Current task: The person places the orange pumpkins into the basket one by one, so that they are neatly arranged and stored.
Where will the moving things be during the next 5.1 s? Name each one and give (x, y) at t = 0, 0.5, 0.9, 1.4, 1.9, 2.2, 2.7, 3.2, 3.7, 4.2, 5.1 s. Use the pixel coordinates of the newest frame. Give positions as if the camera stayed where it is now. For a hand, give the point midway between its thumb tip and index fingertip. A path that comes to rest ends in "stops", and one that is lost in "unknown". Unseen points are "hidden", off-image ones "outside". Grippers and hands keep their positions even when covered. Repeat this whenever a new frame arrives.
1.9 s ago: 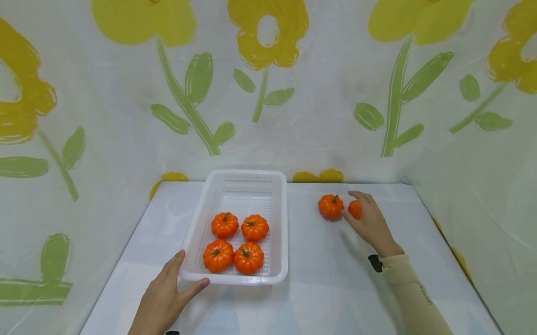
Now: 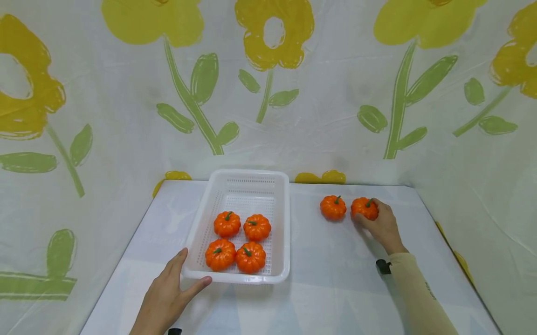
small orange pumpkin: (364, 209) (353, 201) (327, 199) (298, 193) (270, 185) (255, 180) (239, 186) (237, 199) (238, 203) stops
right hand: (365, 208) (353, 201) (326, 200) (296, 193) (267, 183) (250, 178) (236, 184) (233, 198) (233, 200) (233, 199) (239, 189)

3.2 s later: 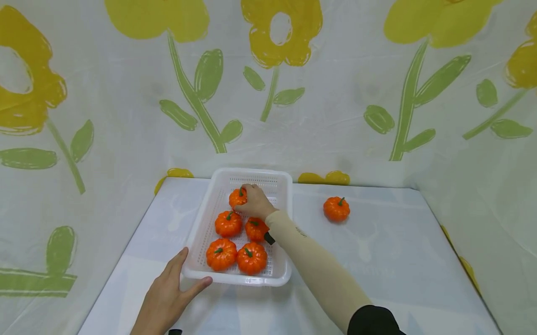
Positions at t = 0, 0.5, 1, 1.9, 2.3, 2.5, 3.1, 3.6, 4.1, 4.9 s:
right hand: (236, 197) (236, 200) (236, 199) (242, 189) (269, 186) (285, 190) (334, 195) (343, 204) (339, 208) (339, 211)

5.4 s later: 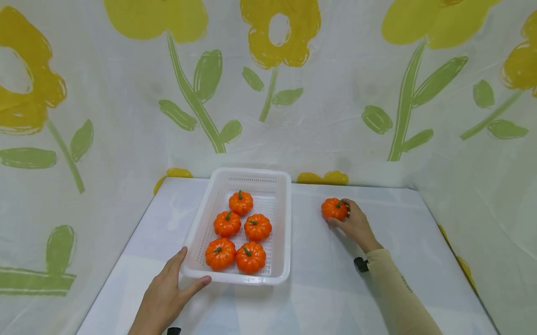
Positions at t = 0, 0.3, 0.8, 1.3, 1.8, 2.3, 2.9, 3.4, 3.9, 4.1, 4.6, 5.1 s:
small orange pumpkin: (334, 210) (333, 209) (328, 200) (317, 193) (297, 184) (278, 183) (263, 188) (262, 198) stops
right hand: (336, 210) (335, 209) (330, 200) (317, 194) (297, 185) (278, 183) (258, 189) (257, 198) (257, 201) (256, 200) (259, 194) (319, 200)

